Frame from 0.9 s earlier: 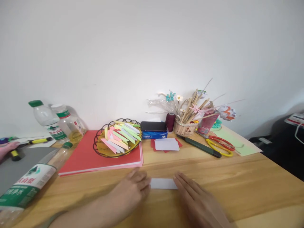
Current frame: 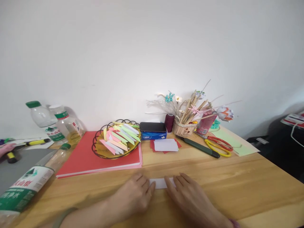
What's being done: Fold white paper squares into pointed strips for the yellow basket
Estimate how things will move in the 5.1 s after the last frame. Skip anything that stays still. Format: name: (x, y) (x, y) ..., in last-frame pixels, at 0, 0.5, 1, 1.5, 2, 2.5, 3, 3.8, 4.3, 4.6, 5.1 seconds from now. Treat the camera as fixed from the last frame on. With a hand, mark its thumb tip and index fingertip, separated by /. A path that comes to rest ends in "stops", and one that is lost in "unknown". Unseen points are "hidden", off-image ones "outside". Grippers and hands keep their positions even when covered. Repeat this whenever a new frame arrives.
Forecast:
white paper piece: (161, 183) (159, 171) (161, 168) (159, 164) (156, 174) (158, 171) (160, 172) (162, 173) (154, 181) (156, 179) (161, 163)
left hand: (149, 189)/(154, 183) (151, 182)/(153, 180) (154, 157)/(152, 161) (156, 156)/(152, 159) (162, 173)/(161, 168) (162, 174)/(162, 183) (164, 175)/(164, 183) (166, 176)/(167, 183) (167, 175)/(164, 178) (167, 176)/(165, 179) (165, 176)/(164, 183)
right hand: (174, 188)/(166, 180) (161, 182)/(156, 180) (161, 162)/(157, 166) (159, 163)/(160, 175) (161, 159)/(164, 167) (162, 160)/(163, 168) (164, 157)/(167, 169) (167, 155)/(170, 167) (159, 164)/(166, 176) (160, 161)/(166, 175) (159, 170)/(161, 176)

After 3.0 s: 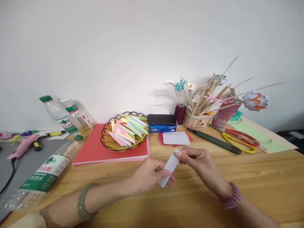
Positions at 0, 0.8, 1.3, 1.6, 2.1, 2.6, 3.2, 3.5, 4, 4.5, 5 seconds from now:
white paper piece: (170, 168) (172, 169) (163, 177) (166, 175) (171, 159) (173, 162) (173, 168) (175, 160) (168, 158) (158, 157) (165, 162)
left hand: (175, 171)/(175, 179) (177, 173)/(178, 179) (178, 172)/(174, 174) (178, 173)/(176, 175) (176, 173)/(175, 179) (179, 179)/(176, 182) (175, 186)/(173, 187) (168, 164)/(166, 171) (161, 154)/(158, 157) (169, 159)/(163, 151) (169, 159)/(171, 162)
right hand: (175, 152)/(178, 164) (178, 151)/(182, 163) (169, 159)/(177, 172) (170, 156)/(176, 171) (169, 166)/(171, 172) (174, 156)/(176, 165) (184, 160)/(181, 163) (184, 157)/(189, 164) (181, 160)/(183, 165) (171, 172)/(174, 182) (174, 180)/(165, 171)

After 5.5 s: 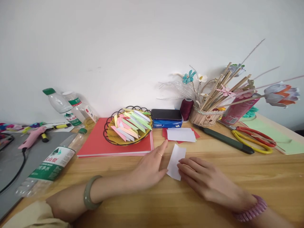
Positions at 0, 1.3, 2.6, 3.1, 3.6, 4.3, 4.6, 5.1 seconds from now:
white paper piece: (177, 161) (175, 164) (174, 163) (173, 164) (178, 170) (173, 190) stops
left hand: (170, 168)/(173, 148) (160, 180)/(160, 181) (165, 190)/(169, 178) (165, 190)/(168, 179) (163, 172)/(166, 166) (168, 170)/(165, 173) (167, 172)/(166, 172) (166, 171)/(162, 177)
right hand: (186, 176)/(180, 176) (174, 180)/(174, 185) (175, 172)/(176, 179) (176, 172)/(178, 173) (183, 197)/(170, 187) (174, 175)/(182, 175) (176, 168)/(174, 170) (175, 177)/(171, 176)

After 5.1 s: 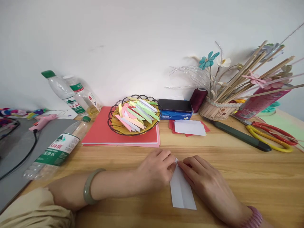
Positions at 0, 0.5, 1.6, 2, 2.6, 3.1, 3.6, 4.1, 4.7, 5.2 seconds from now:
white paper piece: (181, 186) (181, 186) (180, 188) (179, 181) (182, 162) (183, 158) (182, 157) (182, 158) (193, 159) (185, 164)
left hand: (173, 164)/(169, 169) (173, 165)/(167, 170) (174, 168)/(171, 172) (173, 162)/(170, 165) (171, 175)/(169, 175) (171, 169)/(171, 168) (172, 174)/(175, 166) (174, 175)/(176, 169) (172, 175)/(174, 169) (174, 167)/(175, 164)
right hand: (185, 171)/(179, 169) (185, 174)/(179, 171) (191, 178)/(182, 172) (201, 195)/(187, 187) (186, 182)/(181, 174) (186, 170)/(184, 174) (185, 165)/(189, 172) (186, 165)/(189, 172) (202, 184)/(189, 174) (190, 170)/(185, 177)

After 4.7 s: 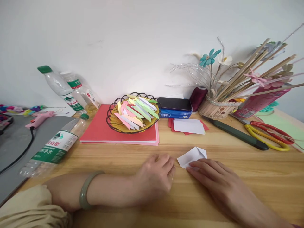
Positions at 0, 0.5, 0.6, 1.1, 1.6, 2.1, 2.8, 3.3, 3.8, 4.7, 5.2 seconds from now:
white paper piece: (192, 158) (184, 162) (187, 173) (184, 174) (184, 174) (183, 175) (183, 175) (178, 177) (179, 176) (180, 160) (178, 157)
left hand: (171, 172)/(173, 167) (172, 165)/(174, 162) (173, 167)/(176, 163) (174, 164)/(176, 160) (172, 163)/(175, 161) (175, 162)/(176, 159) (165, 160)/(175, 162) (173, 162)/(177, 161) (173, 163)/(177, 162) (174, 165)/(167, 166) (175, 166)/(170, 164)
right hand: (201, 181)/(188, 172) (189, 168)/(183, 175) (192, 155)/(189, 159) (187, 156)/(184, 159) (191, 164)/(180, 161) (192, 164)/(181, 162) (190, 164)/(181, 162) (193, 172)/(186, 170) (200, 168)/(182, 160) (198, 167)/(190, 166) (193, 158)/(191, 163)

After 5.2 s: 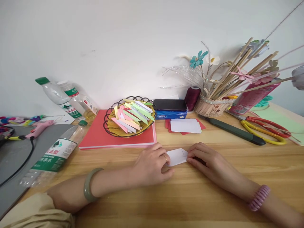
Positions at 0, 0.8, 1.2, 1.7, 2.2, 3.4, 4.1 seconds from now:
white paper piece: (175, 157) (176, 156) (176, 156) (174, 156) (177, 156) (179, 160) (175, 168)
left hand: (173, 166)/(168, 165) (168, 158)/(166, 162) (168, 158)/(165, 161) (164, 158)/(167, 158) (172, 165)/(177, 161) (163, 165)/(166, 161) (171, 164)/(170, 165)
right hand: (190, 158)/(189, 163) (188, 153)/(191, 160) (188, 153)/(191, 158) (188, 154)/(191, 159) (199, 158)/(190, 152) (206, 182)/(188, 172) (190, 168)/(182, 167)

